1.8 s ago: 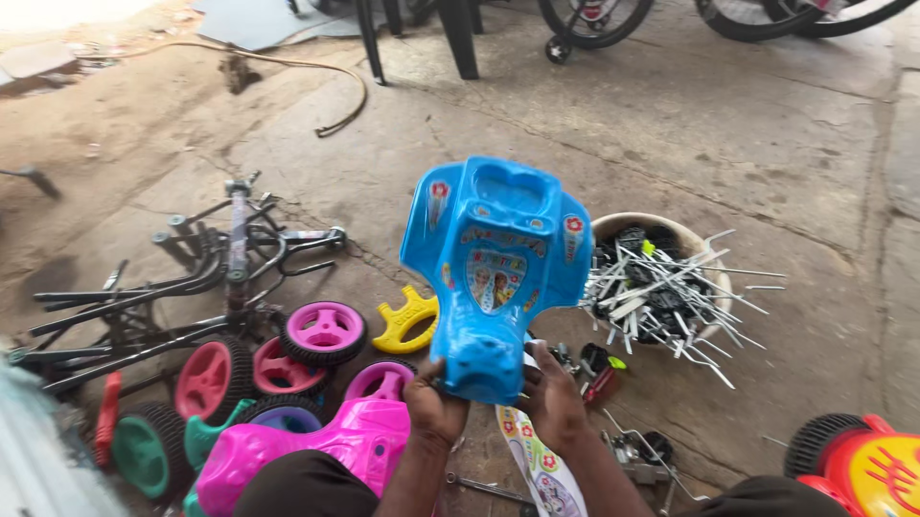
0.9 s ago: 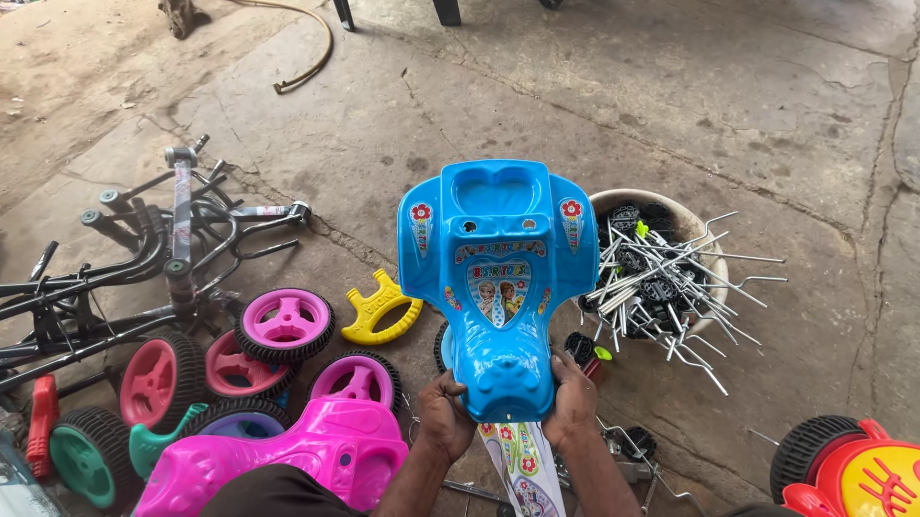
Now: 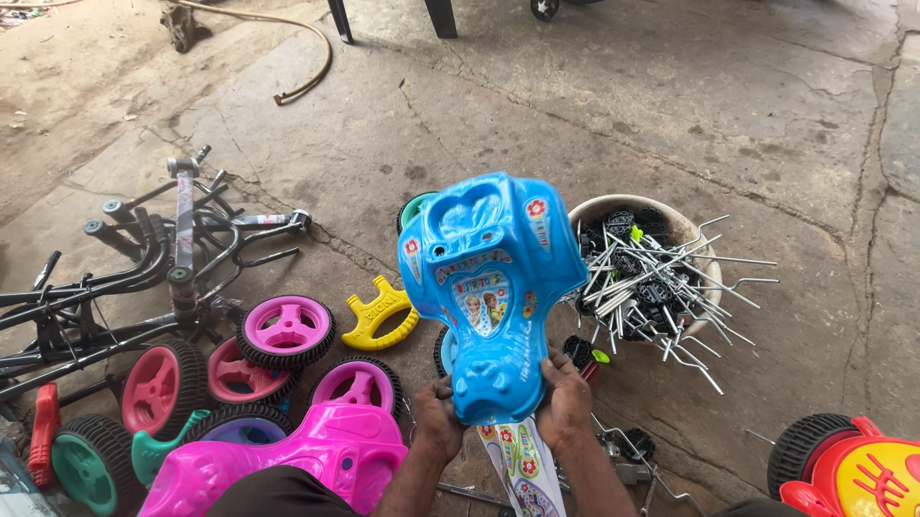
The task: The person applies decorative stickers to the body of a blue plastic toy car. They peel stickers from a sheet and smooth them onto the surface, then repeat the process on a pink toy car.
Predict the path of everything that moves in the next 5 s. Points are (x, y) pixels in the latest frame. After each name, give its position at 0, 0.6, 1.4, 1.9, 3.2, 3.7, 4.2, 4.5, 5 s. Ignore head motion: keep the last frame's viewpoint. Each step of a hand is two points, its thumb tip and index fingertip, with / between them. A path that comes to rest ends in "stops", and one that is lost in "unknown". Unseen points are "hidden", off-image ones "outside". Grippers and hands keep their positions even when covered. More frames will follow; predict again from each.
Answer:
blue plastic toy car body: (489, 292) (473, 302) (476, 337) (481, 348) (450, 314) stops
colorful sticker sheet: (523, 468) (523, 468) (523, 468) (526, 471) (639, 409) (558, 389) (559, 324) (526, 353) (519, 361)
left hand: (450, 372)/(475, 353) (435, 373)/(459, 365) (396, 381)/(390, 371) (413, 378)/(404, 370) (552, 361)/(528, 292) (461, 289)/(461, 299) (475, 294)/(476, 300) (478, 291)/(487, 292) (463, 297)/(478, 301)
right hand: (547, 360)/(539, 347) (515, 373)/(518, 353) (476, 397)/(473, 389) (535, 428)/(541, 411) (739, 403)/(719, 402) (706, 337)/(700, 322) (572, 355)/(594, 307) (574, 344)/(577, 336) (571, 311)/(574, 303)

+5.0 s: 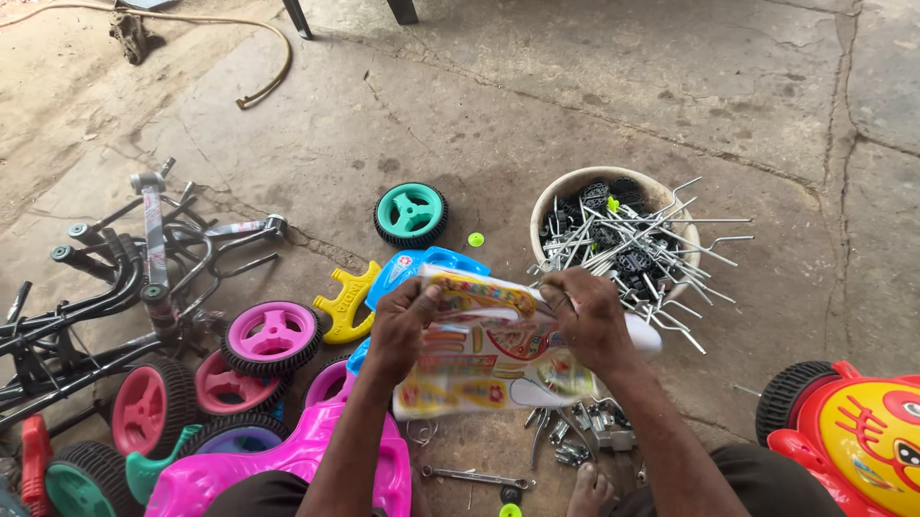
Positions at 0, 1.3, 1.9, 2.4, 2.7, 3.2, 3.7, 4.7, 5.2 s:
colorful sticker sheet: (496, 345) (444, 325) (464, 346) (505, 333) (532, 320) (503, 349) (473, 371) (486, 387) (484, 418)
left hand: (435, 286)/(451, 289) (268, 289)/(280, 255) (342, 284)/(303, 266) (579, 478)/(558, 432) (518, 407)/(520, 407) (542, 371)/(535, 349) (465, 373)/(484, 341) (482, 357)/(492, 352) (481, 370)/(484, 358)
right hand: (544, 289)/(548, 281) (591, 313)/(586, 265) (584, 294)/(554, 291) (564, 310)/(537, 302) (587, 302)/(565, 294) (546, 342)/(538, 323) (544, 372)/(547, 331) (490, 365)/(491, 342) (490, 366)/(484, 344)

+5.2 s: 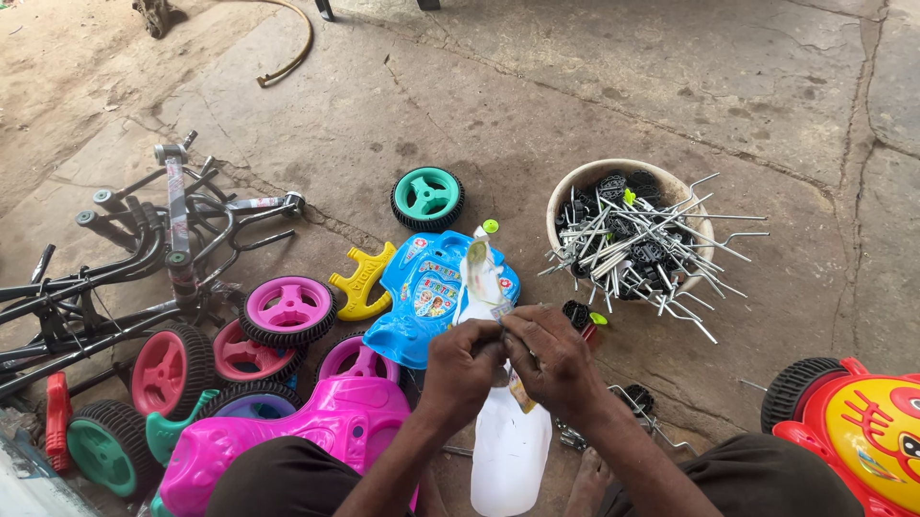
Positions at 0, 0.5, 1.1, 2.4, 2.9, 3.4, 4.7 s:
colorful sticker sheet: (503, 388) (495, 385) (516, 396) (519, 401) (482, 362) (476, 348) (484, 380)
left hand: (500, 344)/(503, 333) (499, 338)/(502, 328) (505, 345)/(507, 338) (499, 346)/(495, 340) (437, 318)/(449, 314) (410, 315)/(427, 294) (483, 340)/(491, 327)
right hand: (511, 339)/(506, 317) (508, 341)/(506, 326) (517, 336)/(512, 328) (518, 331)/(510, 327) (529, 318)/(545, 276) (510, 321)/(498, 310) (493, 334)/(493, 309)

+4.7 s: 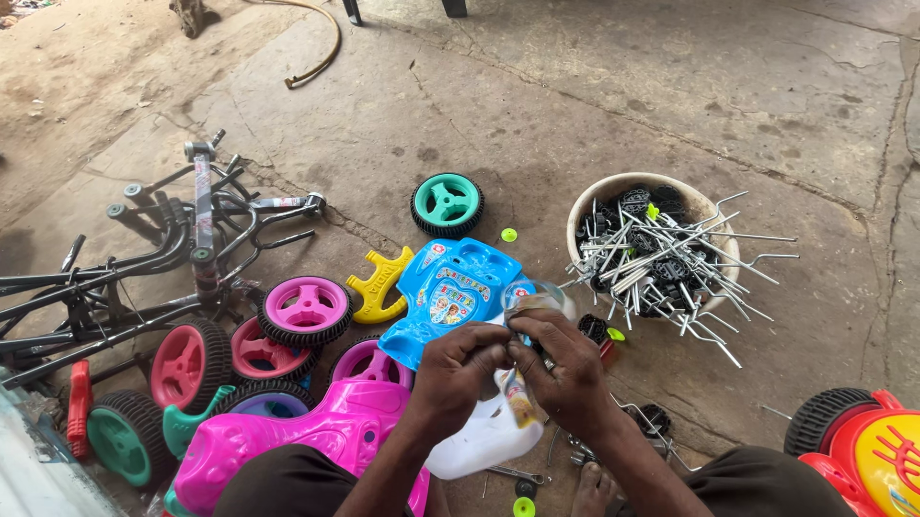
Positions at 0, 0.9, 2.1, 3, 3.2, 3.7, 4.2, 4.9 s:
colorful sticker sheet: (503, 395) (506, 407) (515, 402) (528, 405) (523, 409) (636, 441) (618, 446) (537, 330)
left hand: (504, 354)/(512, 341) (505, 347)/(509, 334) (512, 347)/(512, 340) (508, 344)/(503, 341) (508, 343)/(504, 340) (635, 344)/(637, 341) (598, 340)/(626, 333) (141, 488)/(132, 484)
right hand: (515, 348)/(516, 323) (518, 345)/(513, 325) (545, 333)/(536, 325) (546, 341)/(535, 327) (536, 342)/(527, 325) (662, 358)/(665, 337) (621, 326)/(615, 308) (573, 279)/(570, 272)

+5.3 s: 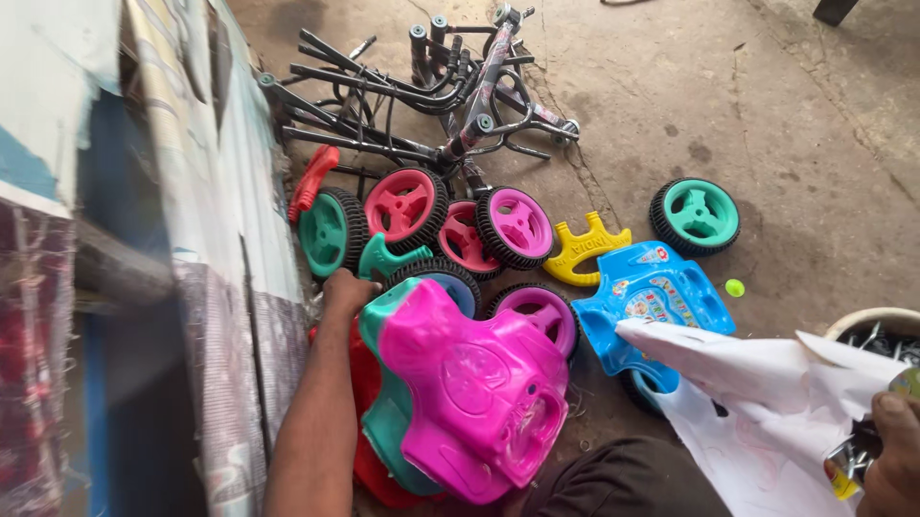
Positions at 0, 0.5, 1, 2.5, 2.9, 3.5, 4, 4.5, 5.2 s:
colorful sticker sheet: (769, 402) (766, 417) (809, 451) outside outside outside outside outside outside
teal plastic backrest handle: (387, 260) (405, 229) (628, 200) (795, 451) (785, 436) (653, 350) (670, 368) (660, 390) (719, 460)
left hand: (392, 281)/(356, 276) (408, 214)/(384, 205) (608, 181)/(611, 159) (835, 436)/(848, 370) (826, 402)/(827, 392) (666, 335)/(661, 300) (686, 358)/(680, 324) (686, 371)/(674, 330) (783, 452)/(779, 420)
right hand: (882, 403)/(870, 388) (888, 416)/(877, 414) outside (919, 479)/(918, 444) (909, 475)/(900, 451) outside outside outside outside

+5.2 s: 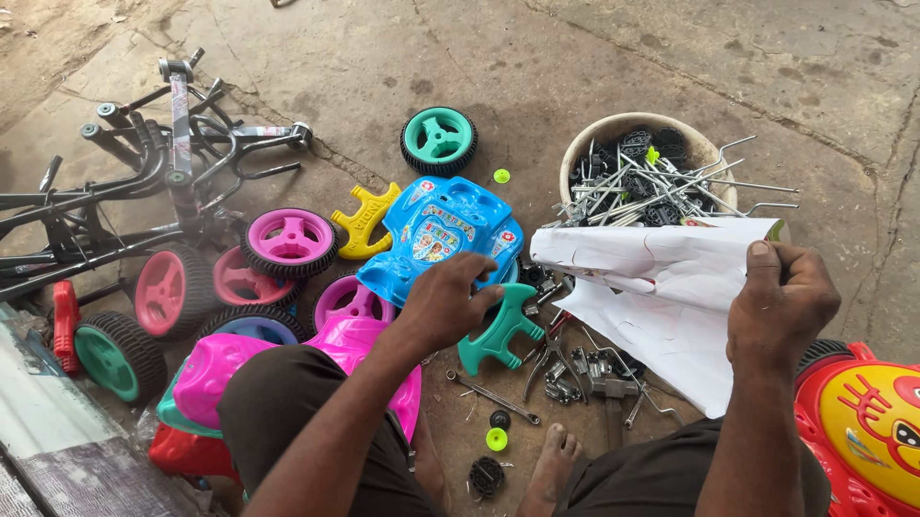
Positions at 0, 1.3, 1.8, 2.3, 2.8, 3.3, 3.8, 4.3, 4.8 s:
colorful sticker sheet: (658, 290) (631, 273) (557, 319) (550, 323) (517, 349) (498, 308) (501, 307) (494, 303) (498, 310)
left hand: (496, 294)/(490, 271) (511, 244)/(502, 234) (487, 291)/(499, 275) (512, 317)/(512, 295) (520, 328)/(529, 318) (487, 272)/(503, 267) (499, 290)/(503, 278) (500, 289)/(502, 280) (497, 307)/(496, 300)
right hand: (760, 253)/(758, 258) (701, 232)/(702, 246) (487, 323)/(484, 318) (531, 295)/(518, 290) (537, 271)/(545, 253) (523, 290)/(529, 265) (509, 284)/(511, 261) (509, 286)/(506, 265) (510, 289)/(510, 280)

